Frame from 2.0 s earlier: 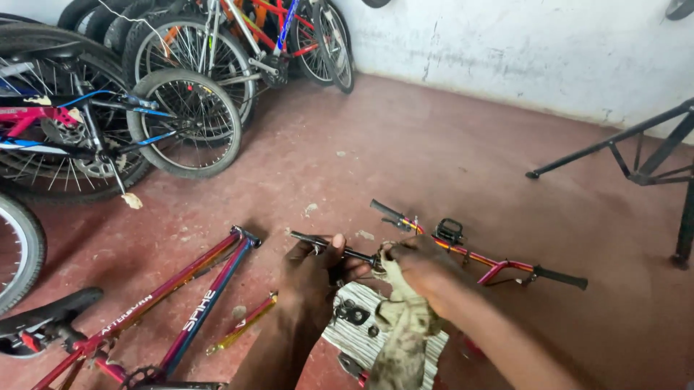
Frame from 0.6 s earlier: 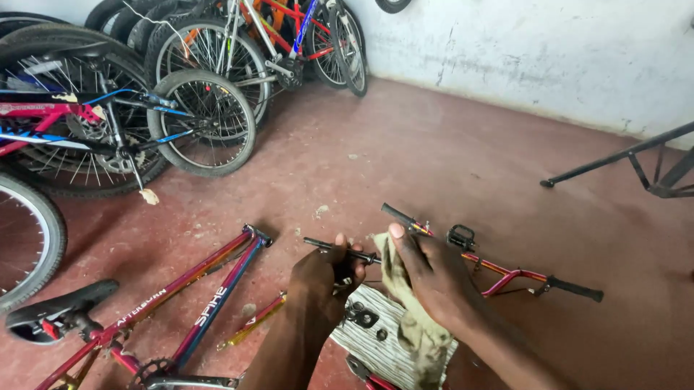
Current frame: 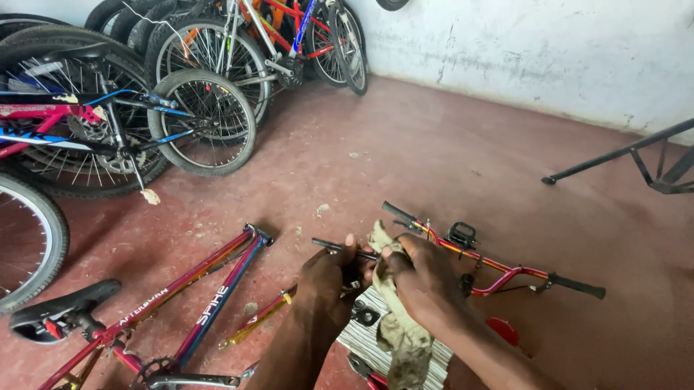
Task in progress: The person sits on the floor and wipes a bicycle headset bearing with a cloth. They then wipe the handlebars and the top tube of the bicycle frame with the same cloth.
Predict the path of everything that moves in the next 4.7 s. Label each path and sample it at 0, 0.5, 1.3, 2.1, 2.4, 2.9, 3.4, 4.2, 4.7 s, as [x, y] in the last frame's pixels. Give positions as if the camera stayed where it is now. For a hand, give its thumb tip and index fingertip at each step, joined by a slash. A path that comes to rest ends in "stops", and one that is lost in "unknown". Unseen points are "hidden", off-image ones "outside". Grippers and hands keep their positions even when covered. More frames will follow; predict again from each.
dirty beige cloth: [401, 320] [452, 321] [432, 339] [382, 279] [390, 303] [397, 277] [369, 291] [390, 284] [374, 306]
black metal axle rod: [352, 250] [356, 247] [377, 303] hidden hidden hidden hidden hidden hidden
left hand: [347, 240]/[360, 248] [350, 236]/[357, 234] [371, 282]/[363, 276] [347, 234]/[386, 240] [359, 239]/[386, 250] [336, 227]/[369, 223] [337, 218]/[362, 240] [315, 212]/[363, 221] [367, 214]/[370, 212]
right hand: [391, 255]/[392, 258] [394, 254]/[411, 279] [391, 290]/[396, 289] [376, 273]/[386, 240] [390, 266]/[386, 263] [393, 258]/[392, 237] [367, 277]/[353, 255] [386, 261]/[387, 235] [376, 244]/[363, 251]

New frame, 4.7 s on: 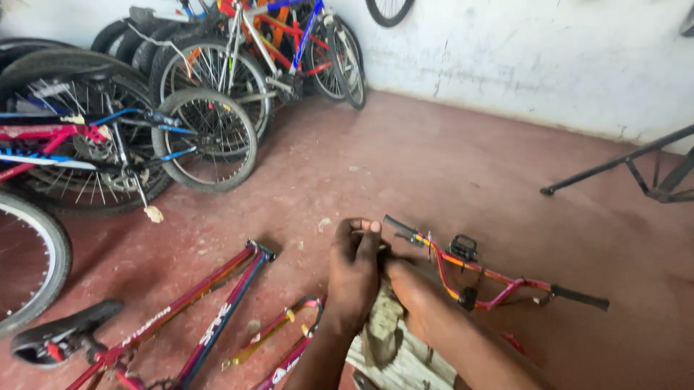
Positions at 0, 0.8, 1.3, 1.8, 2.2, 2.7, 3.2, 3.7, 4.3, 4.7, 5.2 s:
dirty beige cloth: [382, 321] [385, 301] [391, 302] [393, 293] [400, 283] [390, 310] [424, 280] [382, 319] [421, 306] [431, 302] [413, 288]
metal headset bearing rings: hidden hidden hidden hidden hidden hidden [373, 263] [382, 256] [416, 259] [406, 267] [400, 264]
left hand: [373, 230]/[375, 228] [362, 224]/[381, 239] [370, 232]/[405, 242] [368, 230]/[402, 248] [364, 227]/[403, 249] [356, 238]/[385, 251] [360, 236]/[382, 236] [368, 233]/[389, 250] [407, 268]/[403, 237] [390, 255]/[399, 257] [396, 263]/[394, 263]
right hand: [382, 259]/[370, 266] [387, 265]/[385, 250] [388, 269]/[395, 274] [392, 274]/[376, 256] [391, 288]/[382, 275] [402, 294]/[407, 282] [426, 236]/[424, 240] [384, 288]/[370, 279] [426, 241]/[416, 250] [420, 237]/[435, 257] [413, 261]/[414, 248]

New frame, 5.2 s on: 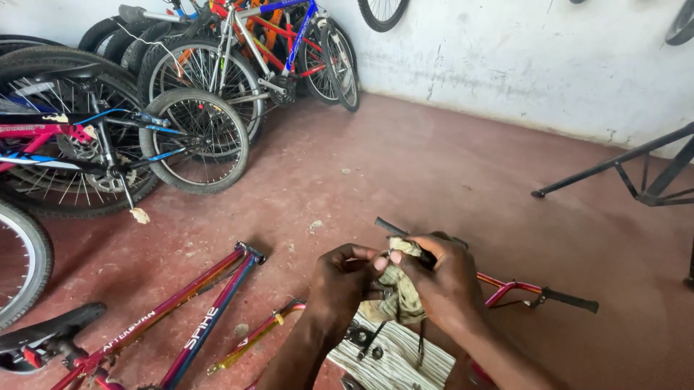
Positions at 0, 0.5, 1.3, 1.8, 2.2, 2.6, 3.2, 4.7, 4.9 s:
dirty beige cloth: [399, 287] [414, 311] [418, 300] [407, 330] [411, 314] [406, 309] [386, 297] [407, 310] [388, 293]
metal headset bearing rings: [386, 263] [378, 256] [371, 252] [377, 247] [377, 250] [373, 251] [372, 257] [393, 266] [365, 260]
left hand: [382, 262]/[381, 261] [373, 261]/[367, 254] [353, 241]/[372, 235] [356, 244]/[373, 231] [358, 245]/[380, 234] [361, 240]/[375, 237] [363, 252]/[375, 246] [390, 256]/[387, 261] [357, 242]/[356, 249]
right hand: [399, 259]/[401, 246] [390, 251]/[400, 269] [397, 257]/[410, 253] [373, 275]/[385, 226] [380, 277]/[378, 219] [373, 260]/[390, 231] [381, 262]/[370, 254] [407, 227]/[409, 251] [369, 262]/[382, 237]

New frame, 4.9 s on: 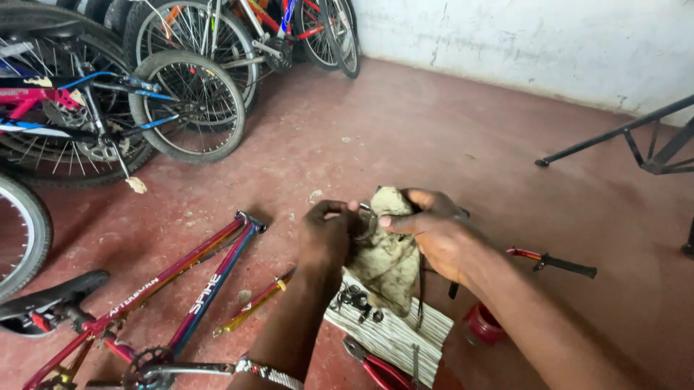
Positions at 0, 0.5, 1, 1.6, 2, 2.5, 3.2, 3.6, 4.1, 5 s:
dirty beige cloth: [386, 255] [376, 246] [366, 300] [375, 290] [366, 279] [368, 267] [392, 252] [433, 268] [412, 319] outside
metal headset bearing rings: [362, 222] [361, 211] [352, 217] [342, 224] hidden hidden [312, 243] [349, 267] hidden hidden
left hand: [354, 203]/[353, 212] [351, 198]/[361, 193] [348, 201]/[370, 215] [339, 200]/[362, 212] [339, 194]/[375, 210] [355, 177]/[376, 210] [288, 204]/[329, 218] [320, 215]/[366, 226] [360, 232]/[404, 247] [355, 226]/[376, 266]
right hand: [366, 222]/[380, 198] [362, 203]/[370, 203] [358, 242]/[354, 245] [339, 225]/[354, 238] [340, 223]/[346, 229] [377, 222]/[381, 214] [418, 226]/[405, 224] [457, 217]/[462, 216] [372, 274]/[390, 254] [382, 254]/[393, 287]

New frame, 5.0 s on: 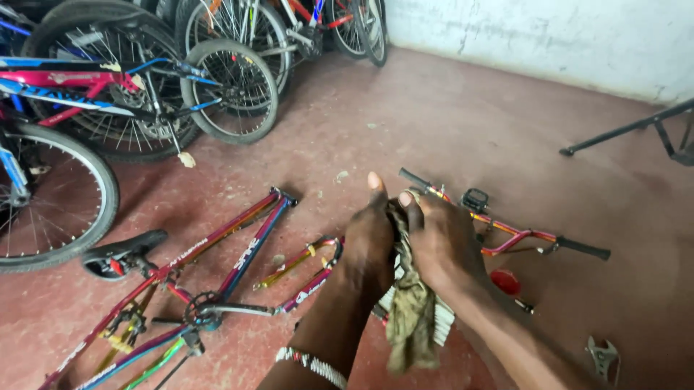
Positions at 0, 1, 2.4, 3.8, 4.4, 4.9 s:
dirty beige cloth: [410, 303] [433, 297] [474, 284] [451, 302] [447, 308] [454, 304]
metal headset bearing rings: hidden [403, 236] [401, 214] [414, 227] stops
left hand: [387, 171]/[400, 209] [378, 186]/[432, 207] [384, 206]/[396, 199] [393, 204]/[414, 212] [390, 208]/[411, 217] [390, 215]/[409, 219]
right hand: [405, 194]/[412, 222] [421, 207]/[416, 233] [443, 220]/[456, 235] [436, 257]/[405, 202] [437, 260]/[397, 202] [420, 256]/[401, 192]

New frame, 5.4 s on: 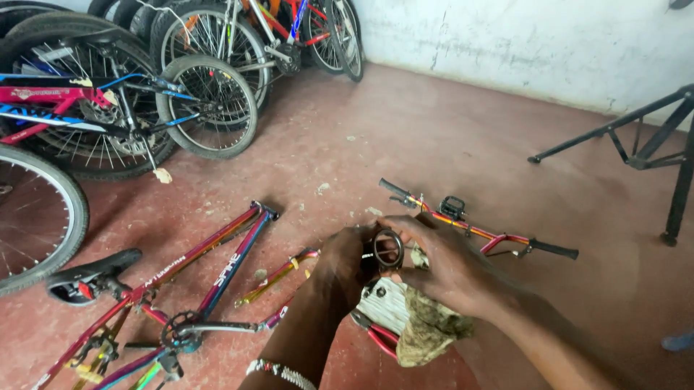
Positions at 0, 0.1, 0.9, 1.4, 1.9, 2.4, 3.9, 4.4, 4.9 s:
dirty beige cloth: [429, 321] [429, 331] [427, 329] [431, 327] [418, 341] [392, 326] [427, 327] [438, 341] [473, 359]
metal headset bearing rings: [388, 249] [386, 261] [387, 248] [390, 246] [385, 249] [381, 245] [387, 245] [383, 267] [340, 312]
left hand: [368, 233]/[385, 236] [367, 231]/[383, 235] [370, 239]/[376, 231] [375, 230]/[388, 230] [368, 233]/[377, 227] [364, 228]/[378, 229] [385, 234]/[404, 234] [373, 246]/[386, 253] [342, 291]/[348, 298]
right hand: [395, 278]/[376, 219] [395, 292]/[380, 234] [390, 271]/[376, 225] [386, 269]/[388, 226] [372, 260]/[396, 263] [379, 281]/[383, 223] [376, 275]/[388, 237] [391, 290]/[402, 246] [436, 329]/[442, 333]

